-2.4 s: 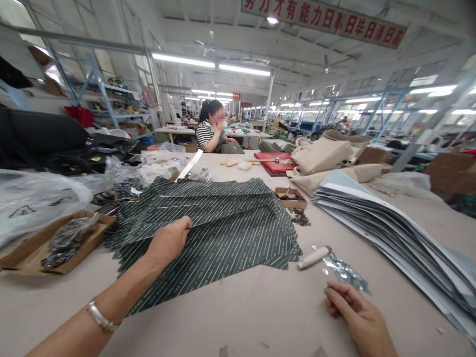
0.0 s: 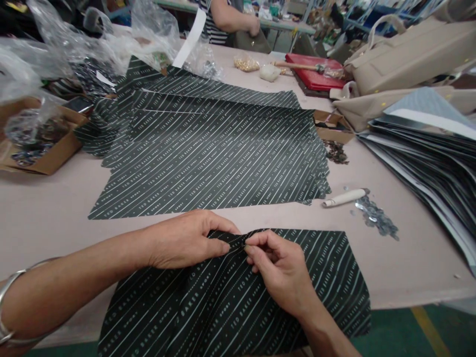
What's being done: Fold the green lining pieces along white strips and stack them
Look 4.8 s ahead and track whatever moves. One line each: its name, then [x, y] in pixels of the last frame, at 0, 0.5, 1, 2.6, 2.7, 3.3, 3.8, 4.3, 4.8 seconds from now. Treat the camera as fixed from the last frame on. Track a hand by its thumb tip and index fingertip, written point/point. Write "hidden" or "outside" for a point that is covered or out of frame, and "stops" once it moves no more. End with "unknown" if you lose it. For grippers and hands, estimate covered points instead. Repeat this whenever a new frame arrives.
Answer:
green striped lining piece with white strip: [231, 297] [231, 299] [235, 293] [258, 264] [248, 271] [213, 277] [211, 280] [231, 276] [239, 279]
small silver washer: hidden hidden hidden [362, 202] [362, 202] [233, 230] stops
left hand: [231, 249]/[241, 253] [243, 248]/[239, 250] [238, 247]/[231, 262] [230, 253]/[243, 239] [230, 250]/[242, 238] [228, 252]/[236, 238] [227, 251]/[235, 240] [223, 252]/[238, 237] [227, 250]/[241, 236]
right hand: [249, 246]/[246, 249] [253, 248]/[246, 236] [258, 252]/[250, 255] [363, 213]/[358, 219] [364, 210]/[360, 217] [241, 231]/[235, 239] [240, 227]/[241, 235] [251, 221]/[244, 213] [344, 199]/[335, 192]

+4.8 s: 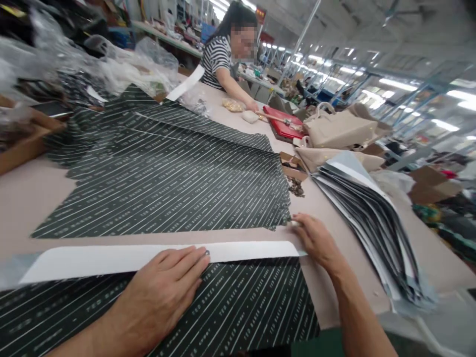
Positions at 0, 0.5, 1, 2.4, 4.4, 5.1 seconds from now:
green striped lining piece with white strip: [205, 307] [180, 318] [183, 313] [169, 315] outside [375, 213]
white-handled hand tool: [297, 222] [253, 245] [241, 249] [196, 240] [293, 224] [293, 224]
left hand: [196, 276]/[211, 261] [196, 280]/[208, 263] [198, 280]/[208, 261] [195, 282]/[201, 273] unknown
right hand: [299, 228]/[293, 222] [283, 217]/[278, 239] [264, 212]/[265, 242] [164, 220]/[191, 247] [470, 156]/[474, 145] [373, 199]/[378, 195]

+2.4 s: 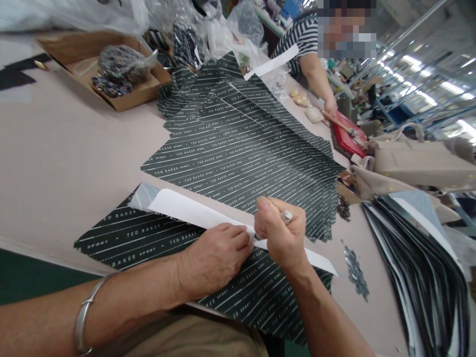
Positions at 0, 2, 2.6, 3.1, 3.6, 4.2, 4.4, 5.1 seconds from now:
green striped lining piece with white strip: [227, 273] outside [440, 272] [454, 279] stops
green striped lining piece with white strip: [249, 164] [249, 164] [249, 164] [249, 164] [252, 170] [262, 198] [267, 214] [270, 311]
white-handled hand tool: [274, 224] [338, 242] stops
small dark metal snap: hidden hidden hidden hidden hidden [357, 232] [360, 247] [288, 253]
right hand: [262, 197]/[277, 231] outside [441, 255]/[449, 254] [342, 212]/[344, 214] [348, 214]/[350, 212] [365, 234]/[346, 237] [373, 251]/[350, 239] [293, 258]/[282, 257]

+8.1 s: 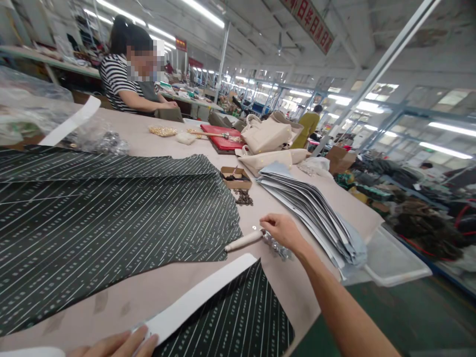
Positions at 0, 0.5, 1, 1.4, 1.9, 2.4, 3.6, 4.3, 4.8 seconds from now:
white-handled hand tool: [245, 240] [245, 240] [245, 240] [245, 240] [245, 240] [245, 240] [242, 253] [191, 314] [174, 326]
small silver washer: hidden hidden hidden [251, 225] [136, 348] [139, 347] [139, 354] stops
right hand: [263, 225]/[259, 227] [256, 228]/[258, 231] [255, 229]/[253, 227] [253, 225]/[256, 228] [138, 355]/outside [145, 347]/[146, 352] [233, 262]/[233, 251] [210, 256]/[219, 291] [196, 265]/[199, 307]

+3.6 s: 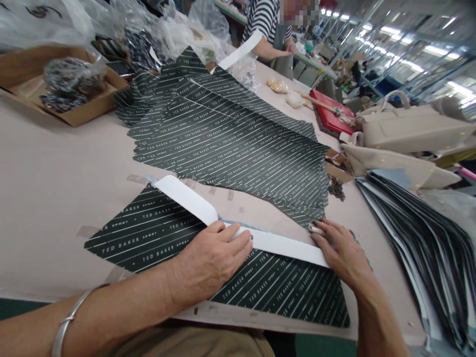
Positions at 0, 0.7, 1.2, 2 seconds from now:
white-handled hand tool: [324, 232] [287, 243] [279, 242] [230, 214]
right hand: [314, 232]/[313, 225] [342, 216]/[324, 245] [327, 214]/[315, 244] [210, 196]/[232, 227]

